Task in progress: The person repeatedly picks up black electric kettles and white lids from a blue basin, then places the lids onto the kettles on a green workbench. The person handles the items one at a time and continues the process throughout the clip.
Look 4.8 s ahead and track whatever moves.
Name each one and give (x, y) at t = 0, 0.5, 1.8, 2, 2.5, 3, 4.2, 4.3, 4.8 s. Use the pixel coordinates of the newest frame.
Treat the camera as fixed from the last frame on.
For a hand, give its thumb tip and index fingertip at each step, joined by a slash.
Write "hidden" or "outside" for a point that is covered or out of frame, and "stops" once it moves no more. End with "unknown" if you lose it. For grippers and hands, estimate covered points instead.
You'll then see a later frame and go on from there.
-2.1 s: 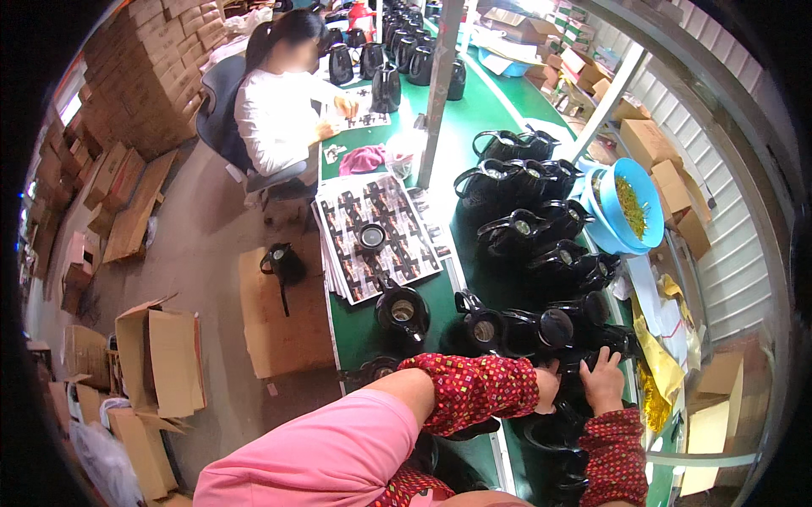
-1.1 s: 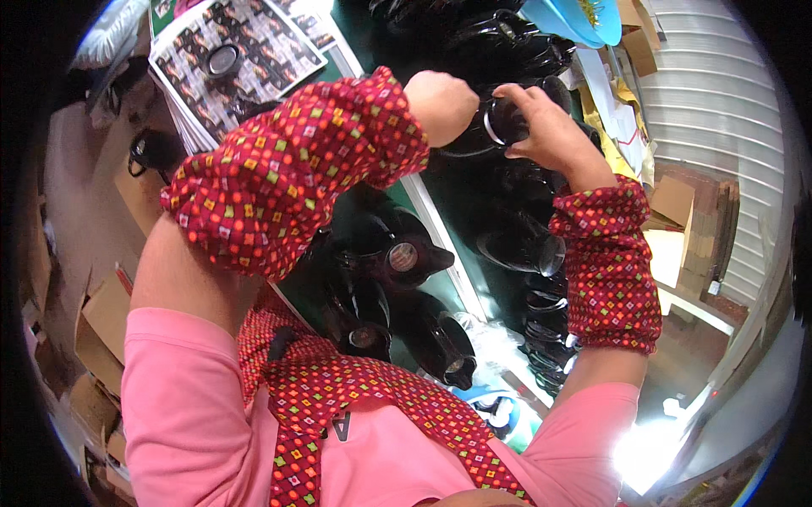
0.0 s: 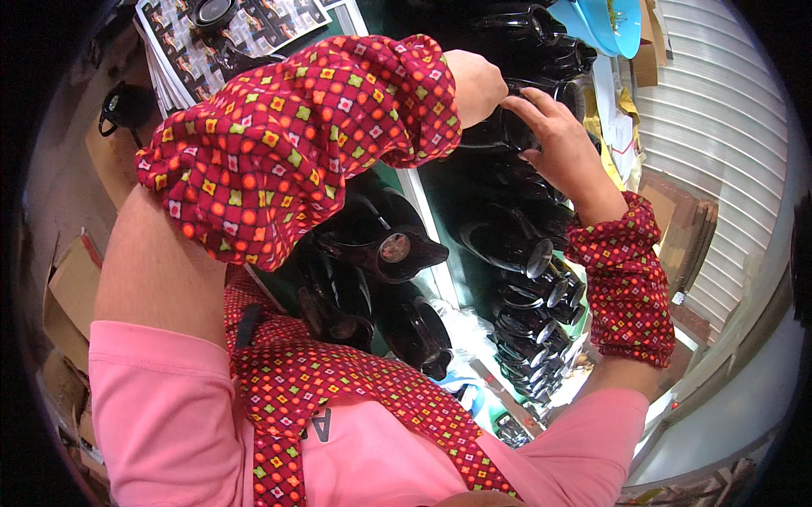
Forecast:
black kettle lid: (519, 120) (521, 110) hidden hidden hidden hidden (449, 52) stops
black kettle lid: (569, 89) (569, 89) (563, 96) (566, 100) (561, 97) (561, 99) outside stops
left hand: (471, 101)/(471, 100) (468, 98)/(467, 98) (534, 152)/(532, 85) (530, 156)/(531, 87) (525, 159)/(526, 90) (521, 157)/(528, 88) (499, 178)/(533, 152) (494, 274)/(529, 255) (405, 348)/(437, 333)
right hand: (507, 143)/(513, 92) (508, 133)/(531, 88) (549, 94)/(577, 75) (557, 90)/(575, 96) (552, 100)/(577, 82) (545, 113)/(572, 76) (482, 389)/(474, 384) (458, 402)/(452, 401) (407, 356)/(431, 354)

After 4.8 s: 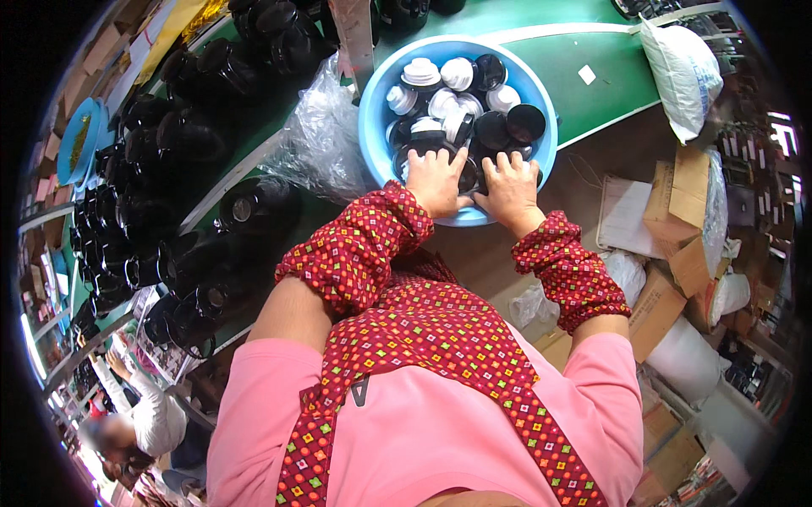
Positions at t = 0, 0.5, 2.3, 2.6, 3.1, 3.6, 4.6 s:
black kettle lid: hidden (413, 135) (97, 264) (87, 278) (79, 236) (76, 199) hidden
black kettle lid: hidden hidden (148, 137) (83, 199) (83, 215) stops
black kettle lid: hidden (488, 148) (133, 120) (70, 218) (70, 164) (87, 155) hidden
left hand: (462, 202)/(460, 154) (433, 183)/(422, 149) (98, 265)/(87, 253) (71, 273)/(75, 265) (61, 214)/(60, 215) (84, 202)/(68, 202) (142, 211)/(135, 162)
right hand: (480, 199)/(489, 168) (490, 166)/(494, 142) (138, 117)/(147, 90) (71, 207)/(81, 194) (55, 140)/(71, 141) (82, 139)/(92, 125) (469, 112)/(508, 101)

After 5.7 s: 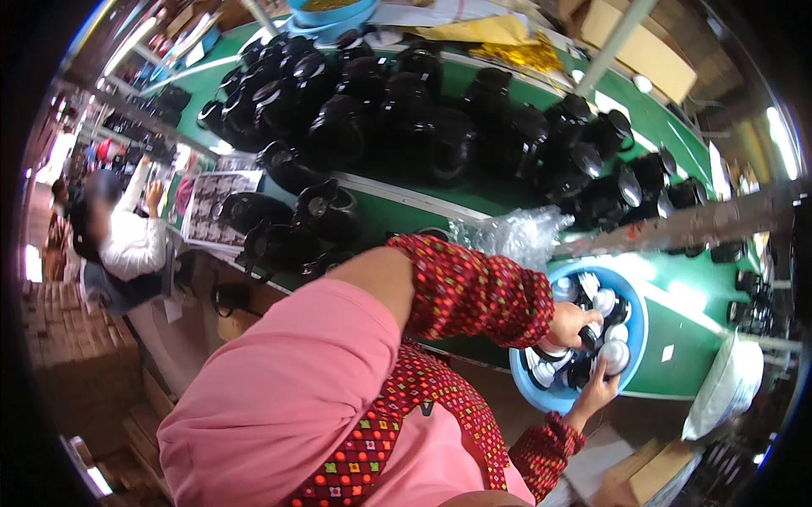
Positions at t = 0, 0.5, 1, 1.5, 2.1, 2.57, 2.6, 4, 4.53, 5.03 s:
black kettle lid: (613, 356) (571, 204) (454, 71) (474, 40) (461, 35) (457, 38) (456, 39) (424, 37) (443, 43) (434, 39)
black kettle lid: (589, 335) (263, 105) (216, 117) (235, 98) stops
black kettle lid: hidden (298, 140) (263, 105) (241, 83) (268, 68) (269, 69) (268, 69) (268, 69) hidden hidden
left hand: (575, 349)/(600, 321) (274, 101)/(285, 93) (228, 106)/(230, 112) (244, 60)/(237, 73) (262, 67)/(258, 55) (274, 67)/(265, 49) (276, 64)/(267, 46) (220, 114)/(203, 109) (414, 79)/(415, 53) (430, 77)/(426, 64)
right hand: (601, 358)/(607, 355) (555, 219)/(571, 201) (427, 87)/(456, 69) (472, 55)/(457, 33) (453, 57)/(442, 36) (451, 51)/(445, 33) (450, 51)/(444, 34) (434, 50)/(452, 47) (440, 50)/(456, 40) (457, 49)/(439, 34)

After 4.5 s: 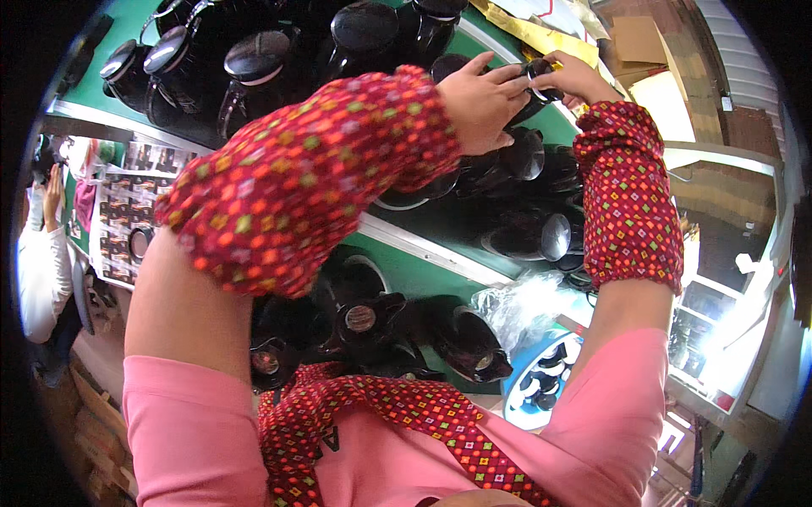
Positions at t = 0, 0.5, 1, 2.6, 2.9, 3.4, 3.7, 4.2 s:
black kettle lid: (440, 4) (440, 4) (440, 4) (440, 4) (440, 4) (456, 9) (457, 11) (465, 11)
left hand: (504, 133)/(520, 91) (511, 125)/(509, 97) (513, 121)/(508, 95) (510, 113)/(502, 98) (519, 100)/(497, 52) (498, 108)/(473, 52) (501, 110)/(476, 53) (502, 113)/(478, 57)
right hand: (531, 84)/(545, 70) (556, 102)/(545, 66) (538, 88)/(551, 66) (536, 65)/(566, 83) (470, 1)/(493, 3) (475, 27)/outside (482, 28)/outside (455, 13)/outside

